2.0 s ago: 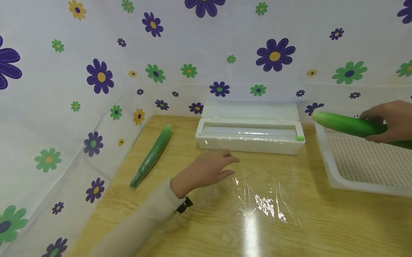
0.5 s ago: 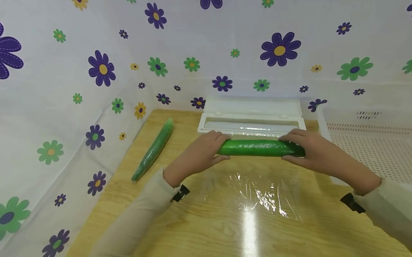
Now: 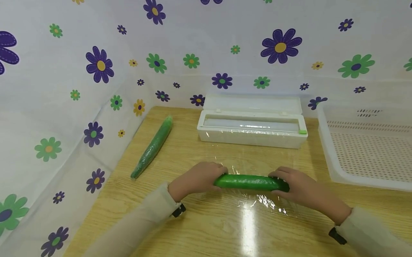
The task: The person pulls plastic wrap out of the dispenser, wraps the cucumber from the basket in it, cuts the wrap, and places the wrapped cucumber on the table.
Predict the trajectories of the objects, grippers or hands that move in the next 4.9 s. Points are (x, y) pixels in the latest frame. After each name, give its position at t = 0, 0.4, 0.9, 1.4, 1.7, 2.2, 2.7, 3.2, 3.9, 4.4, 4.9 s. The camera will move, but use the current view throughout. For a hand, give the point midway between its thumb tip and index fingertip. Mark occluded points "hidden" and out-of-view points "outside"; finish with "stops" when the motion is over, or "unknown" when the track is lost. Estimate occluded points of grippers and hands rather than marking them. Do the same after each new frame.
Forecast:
green cucumber: (251, 183) (250, 190) (249, 189) (249, 190) (253, 191) stops
left hand: (216, 181) (217, 186) (216, 185) (216, 186) (236, 187) (244, 187) stops
right hand: (260, 182) (258, 191) (257, 190) (257, 190) (256, 189) (284, 195) (289, 212) (286, 211) (287, 210) (290, 199) (284, 182)

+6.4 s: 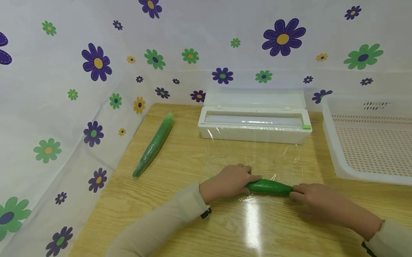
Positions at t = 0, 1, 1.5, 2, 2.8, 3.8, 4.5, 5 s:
green cucumber: (256, 186) (256, 186) (256, 185) (256, 184) (254, 183) (253, 181) (254, 178) (254, 173)
clear plastic wrap sheet: (256, 171) (256, 169) (256, 169) (256, 168) (253, 168) (253, 166) (254, 165) (254, 162)
left hand: (246, 183) (246, 182) (246, 182) (226, 184) (200, 182) (208, 168) (211, 172) (213, 171)
right hand: (283, 203) (283, 180) (281, 185) (280, 186) (279, 187) (280, 183) (279, 172) (279, 170)

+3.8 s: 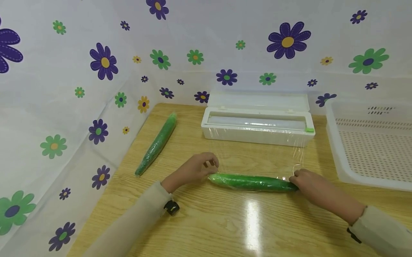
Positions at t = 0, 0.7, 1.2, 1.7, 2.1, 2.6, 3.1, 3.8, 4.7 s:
green cucumber: (255, 183) (256, 180) (256, 175) (257, 174) stops
left hand: (210, 168) (213, 172) (215, 171) (221, 167) (221, 165) (220, 166) (219, 163) (218, 163) (213, 165)
right hand: (283, 185) (281, 174) (281, 173) (282, 172) (282, 171) (284, 172) (288, 172) (280, 171) (280, 168)

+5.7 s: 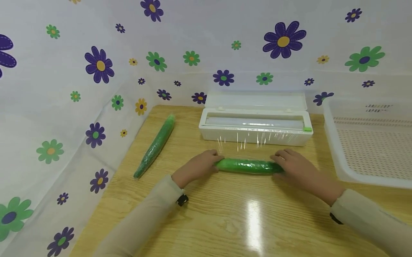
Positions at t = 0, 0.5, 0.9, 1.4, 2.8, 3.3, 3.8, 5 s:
left hand: (215, 162) (213, 166) (212, 165) (229, 167) (227, 163) (226, 161) (222, 156) (220, 153)
right hand: (262, 163) (235, 167) (255, 170) (255, 170) (272, 166) (270, 163) (266, 158) (261, 157)

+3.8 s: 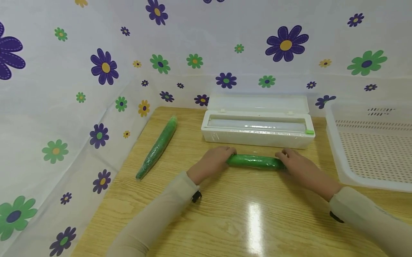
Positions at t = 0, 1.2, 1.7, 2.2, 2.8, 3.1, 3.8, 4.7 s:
green cucumber: (256, 162) (253, 161) (253, 160) (254, 159) (254, 158) (254, 155) stops
left hand: (224, 158) (222, 154) (219, 155) (204, 145) (219, 153) (218, 152) (224, 149) (224, 149)
right hand: (268, 160) (263, 159) (259, 154) (258, 154) (258, 156) (264, 152) (266, 149) (268, 153)

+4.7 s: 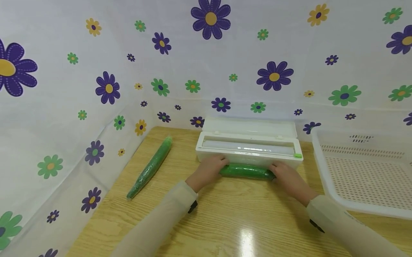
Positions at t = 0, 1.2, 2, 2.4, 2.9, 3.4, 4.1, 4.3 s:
left hand: (218, 168) (232, 167) (232, 167) (233, 166) (232, 165) (232, 166) (241, 162) (256, 155)
right hand: (260, 172) (268, 174) (273, 170) (276, 154) (289, 151) (283, 154) stops

